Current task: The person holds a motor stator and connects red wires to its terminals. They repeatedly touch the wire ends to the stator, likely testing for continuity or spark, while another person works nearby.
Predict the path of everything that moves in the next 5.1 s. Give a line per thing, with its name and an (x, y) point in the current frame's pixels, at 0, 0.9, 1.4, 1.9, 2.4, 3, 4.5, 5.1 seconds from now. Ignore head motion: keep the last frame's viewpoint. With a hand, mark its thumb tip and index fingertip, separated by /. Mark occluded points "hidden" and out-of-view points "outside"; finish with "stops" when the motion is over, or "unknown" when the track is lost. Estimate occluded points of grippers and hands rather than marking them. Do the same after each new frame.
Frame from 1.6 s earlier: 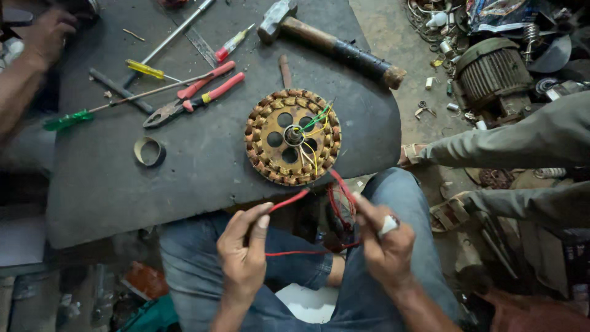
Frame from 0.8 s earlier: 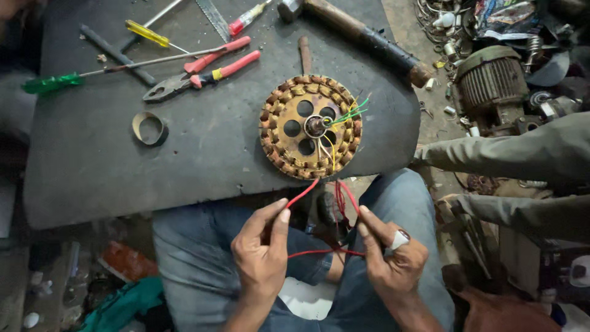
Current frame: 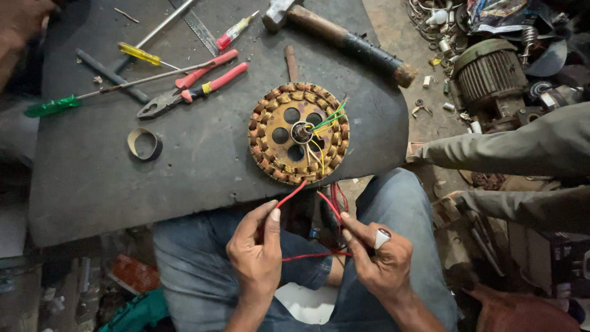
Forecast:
red two-lead test wire: (313, 255) (317, 256) (303, 256) (280, 252) (281, 251) (281, 249) (291, 249) (291, 248)
left hand: (275, 211)/(273, 203) (284, 216)/(281, 205) (262, 220)/(259, 207) (226, 212)/(223, 203) (239, 210)/(236, 199) stops
right hand: (349, 232)/(346, 214) (356, 228)/(355, 209) (342, 235)/(342, 215) (330, 227)/(329, 209) (330, 227)/(329, 209) (328, 226)/(328, 208) (346, 226)/(347, 207) (349, 228)/(350, 211)

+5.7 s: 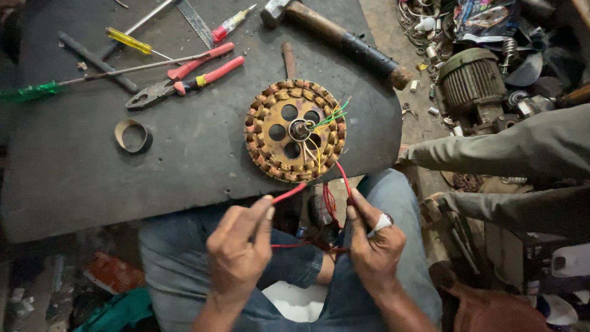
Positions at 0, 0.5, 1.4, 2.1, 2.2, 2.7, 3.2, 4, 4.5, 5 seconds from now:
red two-lead test wire: (295, 245) (312, 244) (283, 246) (282, 247) (282, 247) (282, 249) (281, 249) (274, 252) (274, 252) (277, 247)
left hand: (267, 210)/(265, 197) (288, 220)/(287, 207) (241, 210)/(236, 199) (250, 212)/(246, 202) (250, 213)/(246, 202) (251, 213)/(248, 203) (251, 214)/(246, 202) (238, 213)/(233, 202) (239, 214)/(234, 204) (232, 219)/(227, 208)
right hand: (351, 210)/(354, 193) (353, 212)/(356, 194) (330, 225)/(330, 207) (321, 228)/(318, 207) (320, 227)/(317, 207) (318, 226)/(315, 209) (318, 228)/(317, 209) (317, 229)/(315, 212) (317, 229)/(316, 212) (320, 229)/(319, 210)

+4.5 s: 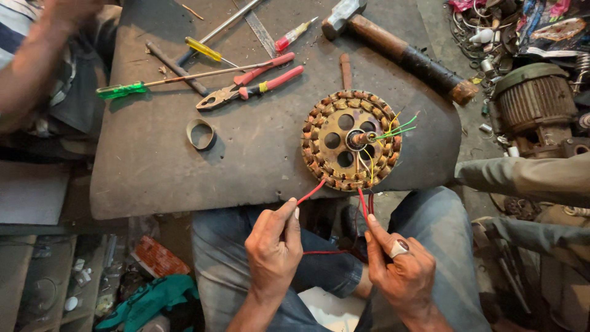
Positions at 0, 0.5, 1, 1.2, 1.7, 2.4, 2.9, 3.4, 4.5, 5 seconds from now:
left hand: (295, 211)/(292, 201) (289, 215)/(285, 205) (279, 208)/(275, 198) (283, 203)/(279, 193) (283, 201)/(280, 191) (280, 200)/(277, 191) (285, 194)/(281, 184) stops

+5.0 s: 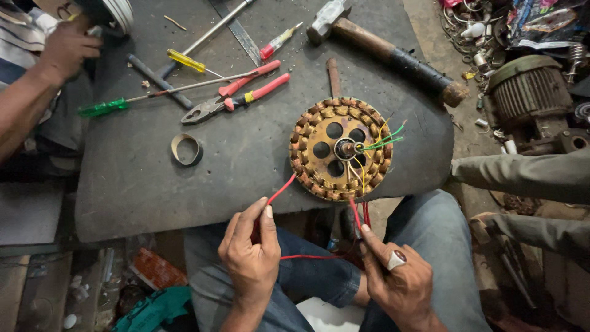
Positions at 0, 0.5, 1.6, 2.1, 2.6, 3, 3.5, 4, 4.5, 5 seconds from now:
round motor stator with copper windings: (341, 148) (341, 148) (341, 148) (341, 148) (341, 148) (341, 148) (341, 148) (356, 142) stops
red two-lead test wire: (315, 257) (314, 257) (314, 288) (262, 298) (204, 311) (283, 274) (306, 261) (273, 266) stops
left hand: (267, 208)/(263, 198) (266, 209)/(263, 199) (293, 254)/(300, 244) (203, 299)/(207, 273) unknown
right hand: (363, 250)/(364, 228) (365, 250)/(363, 228) (336, 266)/(337, 247) (274, 299)/(269, 270) (240, 321)/(210, 305) (224, 315)/(212, 305) (259, 318)/(238, 299) (417, 181)/(450, 134) (430, 131)/(438, 109) (384, 204)/(406, 175)

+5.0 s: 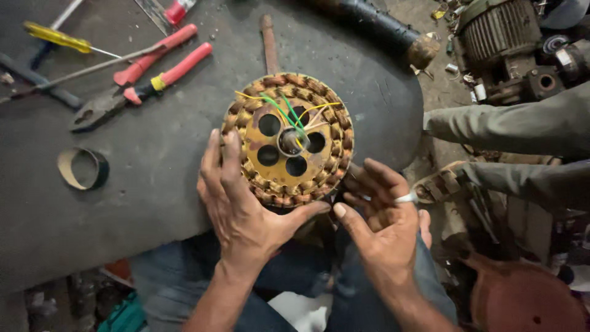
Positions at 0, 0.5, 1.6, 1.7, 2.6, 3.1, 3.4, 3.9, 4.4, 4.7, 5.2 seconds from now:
left hand: (325, 206)/(230, 137) (324, 202)/(226, 149) (326, 200)/(234, 149) (327, 199)/(234, 148) (313, 197)/(307, 180) (322, 184)/(319, 177) (320, 184)/(312, 178) (321, 186)/(311, 179) (322, 189)/(313, 183) stops
right hand: (340, 209)/(365, 169) (337, 194)/(337, 190) (337, 188)/(336, 192) (337, 189)/(336, 192) (332, 182)/(335, 180) (333, 182)/(333, 181) (332, 186)/(334, 183) (335, 189)/(339, 186) (353, 186)/(360, 170) (343, 184)/(349, 167) (344, 180)/(344, 164)

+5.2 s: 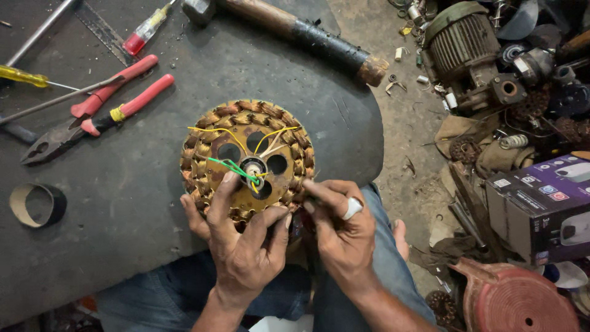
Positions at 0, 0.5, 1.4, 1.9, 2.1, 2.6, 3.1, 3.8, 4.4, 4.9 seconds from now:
right hand: (312, 205)/(312, 189) (317, 198)/(321, 186) (317, 198)/(321, 188) (315, 191)/(319, 188) (319, 192)/(323, 189) (304, 216)/(310, 207) (300, 210)/(304, 207) (310, 212)/(315, 209) (303, 210)/(306, 204) (301, 209)/(305, 205)

